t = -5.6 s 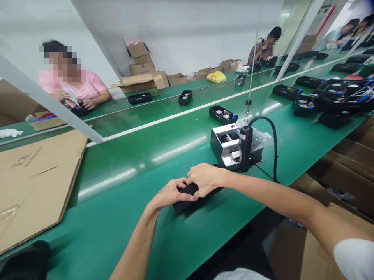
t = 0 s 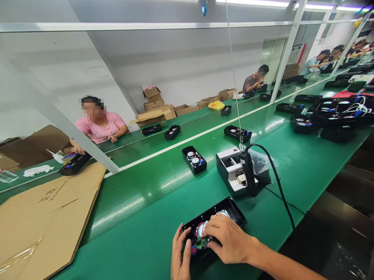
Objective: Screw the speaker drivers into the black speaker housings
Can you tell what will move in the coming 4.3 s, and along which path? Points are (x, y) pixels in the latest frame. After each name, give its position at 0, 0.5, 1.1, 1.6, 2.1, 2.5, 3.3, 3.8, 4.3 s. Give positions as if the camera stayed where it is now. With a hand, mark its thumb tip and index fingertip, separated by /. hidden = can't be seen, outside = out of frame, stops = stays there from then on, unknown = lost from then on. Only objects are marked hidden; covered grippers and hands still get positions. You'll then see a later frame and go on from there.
black speaker housing with drivers: (213, 230) (213, 230) (214, 228) (212, 224) (209, 217) (209, 219) (210, 217) (215, 228) (216, 231)
left hand: (184, 240)/(189, 230) (203, 250)/(198, 233) (201, 255)/(210, 245) (207, 250)/(210, 238) (206, 231)/(195, 228) (207, 231)/(197, 229) (209, 234)/(204, 231) (207, 250)/(207, 239) (210, 255)/(214, 238)
right hand: (208, 245)/(204, 239) (215, 235)/(208, 240) (224, 244)/(222, 249) (219, 244)/(213, 240) (208, 232)/(204, 221) (209, 232)/(204, 221) (208, 234)/(204, 227) (216, 249)/(212, 246) (216, 250)/(215, 252)

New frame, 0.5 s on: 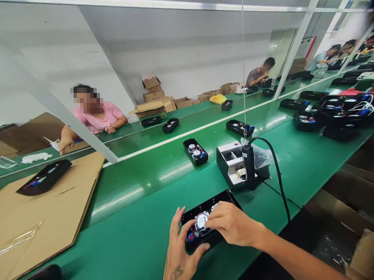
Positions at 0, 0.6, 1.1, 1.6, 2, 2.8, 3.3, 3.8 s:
black speaker housing with drivers: (210, 220) (211, 218) (210, 214) (207, 208) (207, 209) (208, 208) (212, 218) (213, 221)
left hand: (200, 238)/(195, 222) (198, 242)/(206, 233) (204, 238)/(207, 227) (203, 220)/(193, 217) (204, 221)/(195, 219) (206, 223)/(202, 220) (204, 238)/(204, 228) (207, 243)/(211, 228)
right hand: (212, 225)/(206, 229) (221, 233)/(219, 238) (216, 233)/(210, 229) (206, 222)/(201, 211) (206, 221)/(201, 211) (206, 223)/(202, 217) (212, 238)/(209, 235) (213, 239)/(212, 240)

